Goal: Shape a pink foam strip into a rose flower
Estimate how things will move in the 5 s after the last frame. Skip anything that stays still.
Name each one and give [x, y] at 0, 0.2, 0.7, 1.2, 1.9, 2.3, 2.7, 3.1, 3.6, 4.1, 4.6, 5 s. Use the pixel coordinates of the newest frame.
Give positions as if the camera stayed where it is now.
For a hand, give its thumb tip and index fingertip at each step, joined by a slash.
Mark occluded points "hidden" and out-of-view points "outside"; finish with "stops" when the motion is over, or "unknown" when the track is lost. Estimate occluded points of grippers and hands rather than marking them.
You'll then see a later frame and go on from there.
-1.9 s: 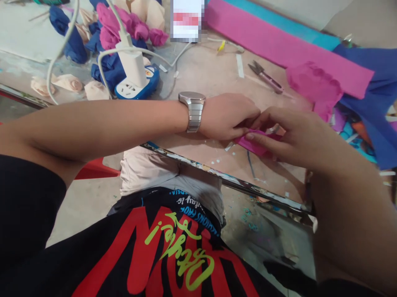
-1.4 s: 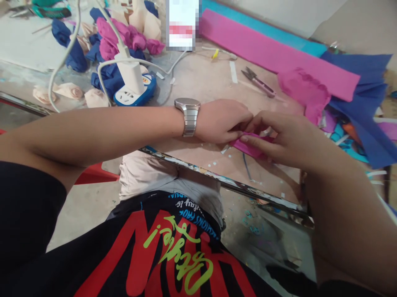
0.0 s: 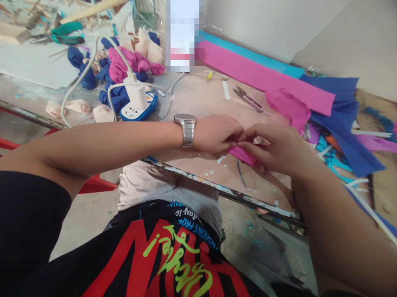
crinkled pink foam strip: [244, 155] [246, 154] [250, 154] [252, 153] [253, 147] [253, 146] [253, 146] [255, 145] stops
left hand: [236, 143]/[234, 143] [236, 139]/[235, 141] [239, 136]/[237, 138] [241, 133]/[240, 135] [251, 128]/[240, 132] [255, 129]/[242, 132] [258, 129]/[247, 129] [261, 127]/[248, 129] [258, 126]/[246, 131] [261, 125]/[251, 128] [254, 125]/[249, 128] [257, 123]/[251, 125]
right hand: [240, 143]/[242, 145] [243, 141]/[242, 140] [244, 139]/[242, 138] [246, 137]/[245, 139] [250, 132]/[249, 130] [252, 132]/[253, 132] [254, 130]/[257, 131] [253, 129]/[255, 129] [252, 131]/[254, 127] [255, 129]/[255, 128] [259, 127]/[259, 124] [257, 128]/[258, 125]

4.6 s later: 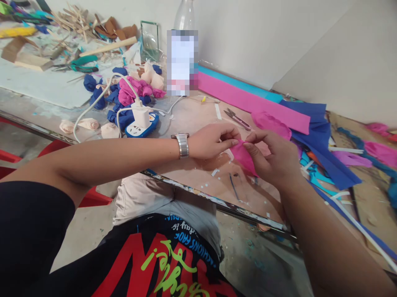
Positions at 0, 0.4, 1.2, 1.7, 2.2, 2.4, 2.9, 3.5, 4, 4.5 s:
right hand: [245, 144]/[245, 142] [243, 145]/[244, 143] [240, 147]/[245, 149] [241, 147]/[244, 147] [241, 146]/[243, 146] [241, 147]/[243, 146] [243, 146]/[243, 145] [241, 147]/[244, 147] [240, 150]/[243, 149] [239, 150]/[242, 149]

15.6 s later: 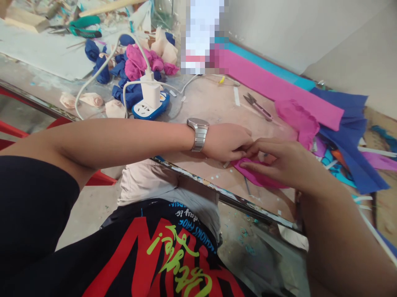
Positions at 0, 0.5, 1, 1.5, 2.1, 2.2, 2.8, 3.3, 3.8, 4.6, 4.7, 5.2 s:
crinkled pink foam strip: [253, 175] [256, 171] [261, 167] [262, 161] [264, 161] [264, 160] [262, 157] [261, 161] [261, 162] [257, 169] stops
left hand: [244, 155]/[241, 157] [247, 150]/[243, 151] [253, 144]/[249, 145] [261, 140]/[252, 141] [263, 140]/[253, 144] [262, 140]/[253, 143] [258, 135]/[251, 142] [262, 138]/[256, 141] [263, 139]/[255, 142] [253, 147]/[248, 150] stops
right hand: [243, 162]/[249, 163] [248, 155]/[251, 156] [254, 149]/[254, 150] [258, 144]/[262, 143] [262, 142]/[266, 143] [263, 142]/[266, 143] [263, 143]/[267, 143] [260, 143]/[262, 143] [259, 144]/[261, 144] [252, 153]/[253, 150] stops

